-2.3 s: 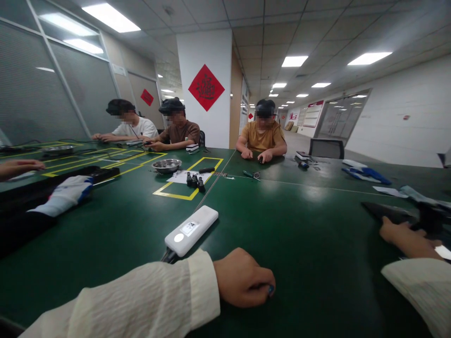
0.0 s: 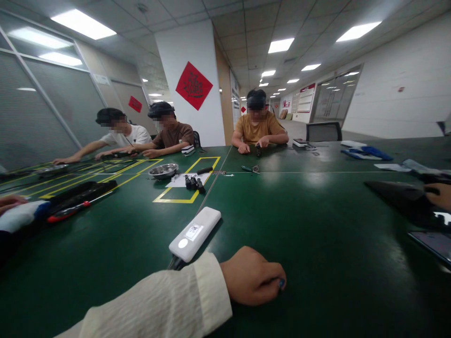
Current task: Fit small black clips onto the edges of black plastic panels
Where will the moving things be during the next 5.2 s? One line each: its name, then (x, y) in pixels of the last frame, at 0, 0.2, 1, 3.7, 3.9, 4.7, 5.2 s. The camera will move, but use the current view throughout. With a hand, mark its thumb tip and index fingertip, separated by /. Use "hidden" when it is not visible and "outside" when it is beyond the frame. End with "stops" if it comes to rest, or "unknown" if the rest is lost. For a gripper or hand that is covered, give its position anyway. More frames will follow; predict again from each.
glossy black plastic panel: (400, 196) (400, 196) (400, 196) (383, 179) (340, 189) (300, 252) (300, 252)
small black clip bracket: hidden hidden (344, 163) (242, 237) stops
left hand: (276, 285)/(284, 288) (277, 286)/(283, 289) (276, 286)/(281, 287) (274, 293)/(280, 291) (275, 290)/(280, 290) (273, 295)/(274, 293) (273, 296)/(276, 294)

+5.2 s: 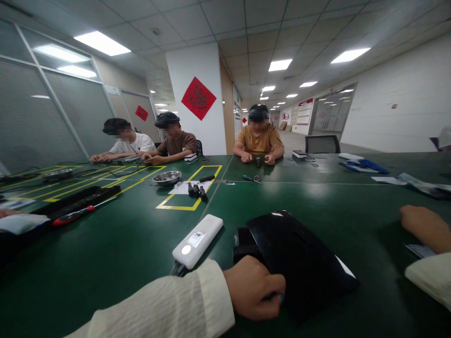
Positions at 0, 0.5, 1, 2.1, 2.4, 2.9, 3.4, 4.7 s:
small black clip bracket: (244, 245) (244, 245) (244, 245) (297, 217) stops
left hand: (276, 301)/(279, 298) (276, 298)/(281, 297) (282, 300)/(285, 300) (286, 310)/(287, 308) (284, 308)/(286, 308) stops
right hand: (410, 215)/(404, 223) (311, 214)/(304, 214) (280, 240)/(265, 223) (298, 211)/(285, 203) (298, 218)/(287, 208) (296, 217)/(287, 208) (300, 221)/(286, 215) (295, 215)/(287, 213)

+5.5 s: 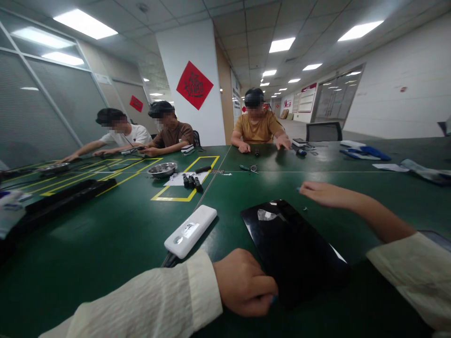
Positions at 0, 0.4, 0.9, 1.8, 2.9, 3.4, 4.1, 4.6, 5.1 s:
glossy black plastic panel: (292, 248) (292, 248) (292, 248) (299, 243) (290, 240) (285, 243) (276, 247) (269, 248) (271, 250)
small black clip bracket: (289, 212) (289, 212) (289, 212) (293, 217) (297, 213) hidden hidden (290, 242) (292, 239)
left hand: (271, 300)/(274, 300) (270, 299)/(274, 299) (270, 298)/(273, 300) (257, 244)/(254, 262) (237, 217)/(238, 231) (245, 220)/(249, 229) (257, 233)/(256, 245) (254, 228)/(254, 245) (257, 233)/(251, 250)
right hand: (298, 190)/(300, 198) (296, 203)/(304, 209) (291, 202)/(284, 198) (256, 248)/(244, 240) (298, 201)/(289, 195) unknown

